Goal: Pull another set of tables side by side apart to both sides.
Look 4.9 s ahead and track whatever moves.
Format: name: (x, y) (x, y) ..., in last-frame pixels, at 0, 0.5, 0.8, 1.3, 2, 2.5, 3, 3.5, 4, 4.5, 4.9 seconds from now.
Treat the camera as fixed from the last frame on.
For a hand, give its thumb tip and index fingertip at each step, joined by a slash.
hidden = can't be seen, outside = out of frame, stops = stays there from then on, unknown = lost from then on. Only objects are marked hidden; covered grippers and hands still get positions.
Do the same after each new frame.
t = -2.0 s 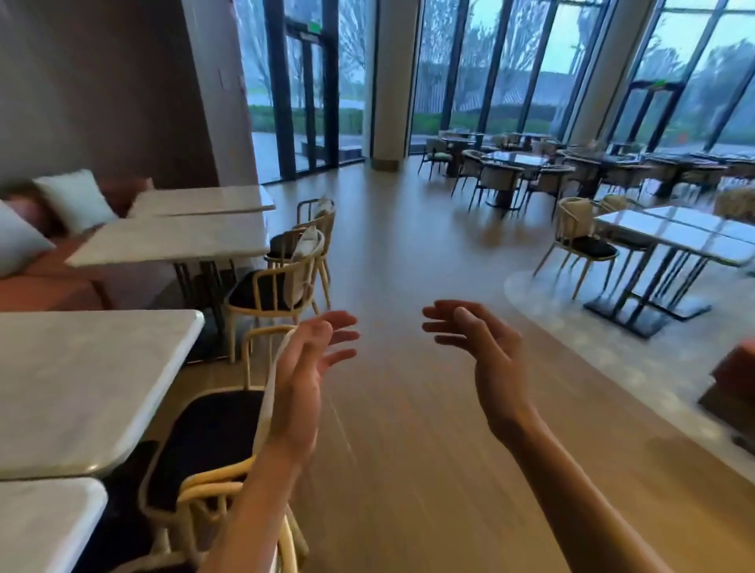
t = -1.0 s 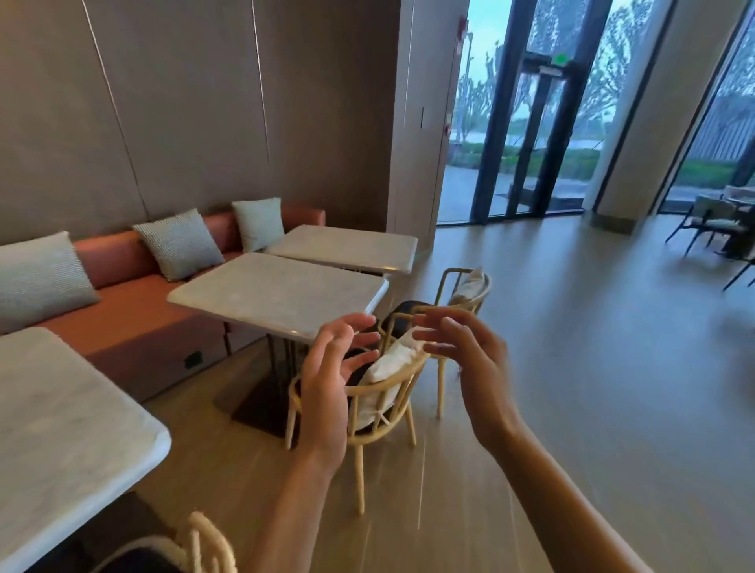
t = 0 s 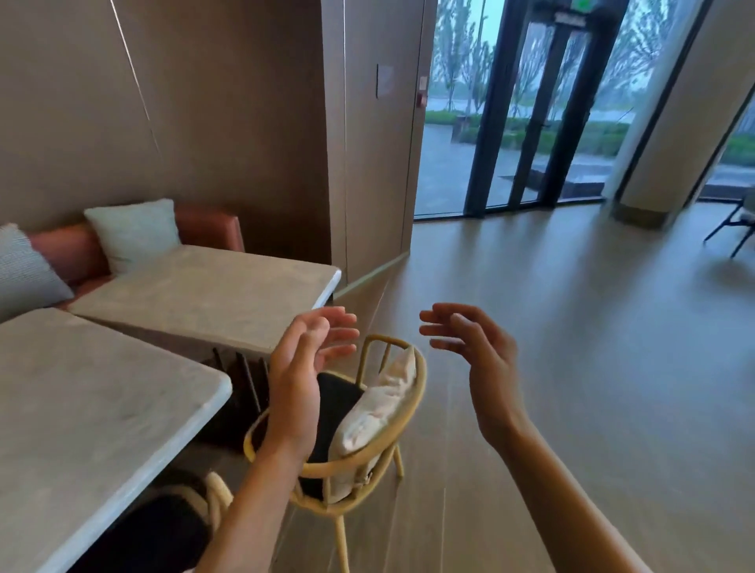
rectangular marble table (first): (212, 295) (212, 295) (212, 295) (212, 295) (212, 295) (212, 295) (219, 304) (233, 322) (231, 317) (222, 321) (223, 324)
left hand: (320, 319)/(345, 314) (421, 184)/(430, 183) (417, 173)/(422, 172) (371, 164)/(371, 164) (291, 171)/(291, 169) (313, 222)/(308, 223) (319, 269)/(319, 278) (320, 270)/(320, 280) (319, 271)/(319, 280) (317, 281)/(315, 291) (318, 283)/(313, 292)
right hand: (457, 318)/(430, 314) (480, 186)/(466, 189) (458, 169)/(447, 174) (397, 155)/(389, 159) (298, 162)/(296, 165) (289, 215)/(292, 214) (313, 263)/(308, 270) (315, 270)/(310, 276) (314, 268)/(309, 276) (312, 278)/(306, 286) (311, 281)/(304, 289)

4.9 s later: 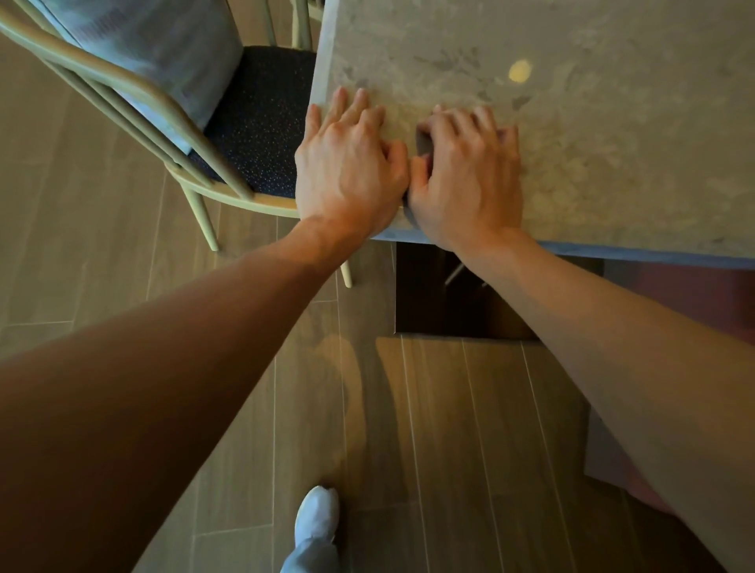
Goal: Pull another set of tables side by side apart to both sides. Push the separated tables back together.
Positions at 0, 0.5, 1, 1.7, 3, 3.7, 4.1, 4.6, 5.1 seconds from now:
rectangular marble table (first): (560, 89) (577, 89) (610, 85) (610, 85) (616, 83) (591, 1) stops
left hand: (384, 136)/(377, 112) (383, 135)/(374, 111) (586, 30)/(561, 14) outside outside unknown
right hand: (425, 151)/(428, 133) (425, 150)/(426, 133) (670, 9)/(642, 12) outside outside unknown

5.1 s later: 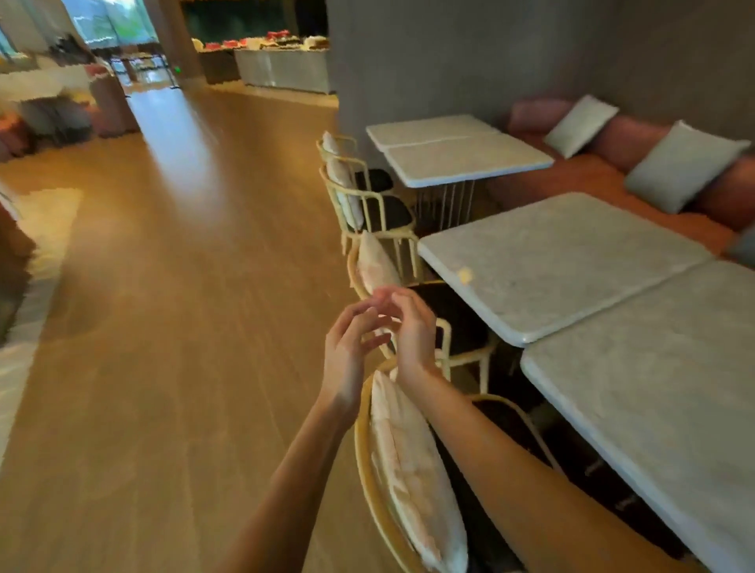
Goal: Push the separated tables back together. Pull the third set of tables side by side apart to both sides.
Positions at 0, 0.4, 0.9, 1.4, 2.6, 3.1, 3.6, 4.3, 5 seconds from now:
rectangular marble table (second): (564, 258) (564, 258) (564, 258) (564, 258) (520, 254) (508, 251) (503, 251) (453, 196) (453, 196)
left hand: (372, 309)/(385, 301) (378, 243)/(394, 242) (403, 215)/(414, 220) (434, 235)/(437, 242) (451, 266)/(454, 280) (444, 272)/(443, 282) (444, 271)/(448, 281) (465, 213)/(472, 222) (70, 272)/(47, 301)
right hand: (392, 300)/(377, 292) (421, 249)/(411, 240) (449, 229)/(444, 222) (458, 248)/(457, 246) (478, 292)/(472, 304) (468, 296)/(464, 308) (469, 294)/(465, 309) (480, 240)/(481, 241) outside

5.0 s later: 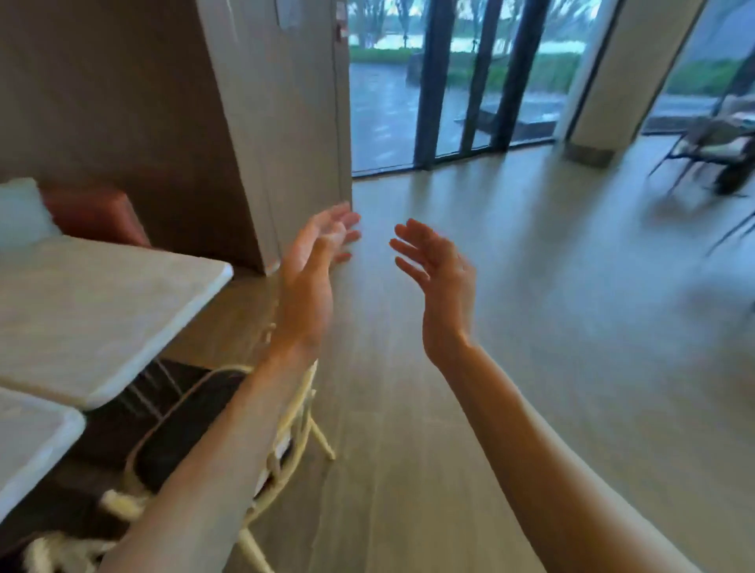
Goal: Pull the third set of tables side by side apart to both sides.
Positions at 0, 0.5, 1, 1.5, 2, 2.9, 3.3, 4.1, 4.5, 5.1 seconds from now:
left hand: (339, 222)/(356, 205) outside outside unknown
right hand: (428, 236)/(402, 226) outside unknown

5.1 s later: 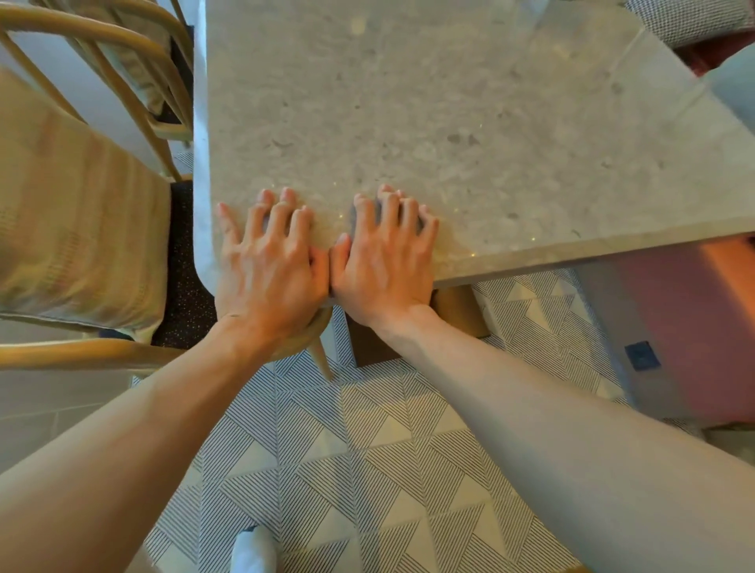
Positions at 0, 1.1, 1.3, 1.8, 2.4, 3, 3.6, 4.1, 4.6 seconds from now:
rectangular marble table (third): (460, 124) (450, 116) (459, 118) (408, 117) (408, 117) (435, 130) (455, 133) (481, 137) (499, 120)
left hand: (327, 238)/(295, 218) (299, 202)/(272, 189) (298, 205)/(271, 190) (659, 141)/(654, 112) (751, 207)/(712, 172) (733, 183)/(690, 164) (739, 180)/(695, 160) (741, 181)/(694, 160) outside
right hand: (346, 236)/(366, 202) (319, 204)/(342, 176) (320, 203)/(343, 175) (695, 160)/(684, 131) outside (749, 190)/(730, 171) (750, 186)/(731, 166) (748, 187)/(730, 164) outside

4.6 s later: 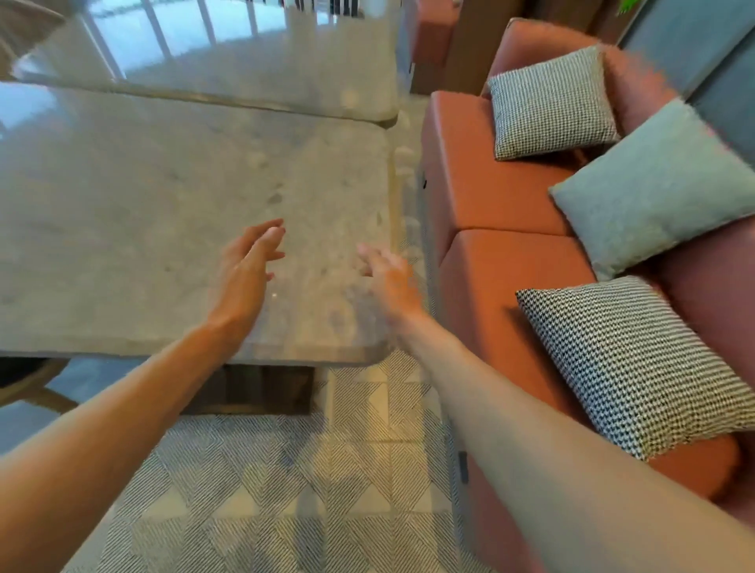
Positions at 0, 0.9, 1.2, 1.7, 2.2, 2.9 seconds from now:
rectangular marble table (third): (153, 213) (153, 213) (153, 213) (153, 213) (153, 213) (181, 232)
left hand: (273, 232)/(286, 223) outside outside (197, 44)/(195, 48) (341, 210)/(354, 198) (377, 233)/(373, 242)
right hand: (356, 251)/(349, 257) outside outside (262, 21)/(243, 29) (357, 157)/(370, 158) (381, 175)/(379, 191)

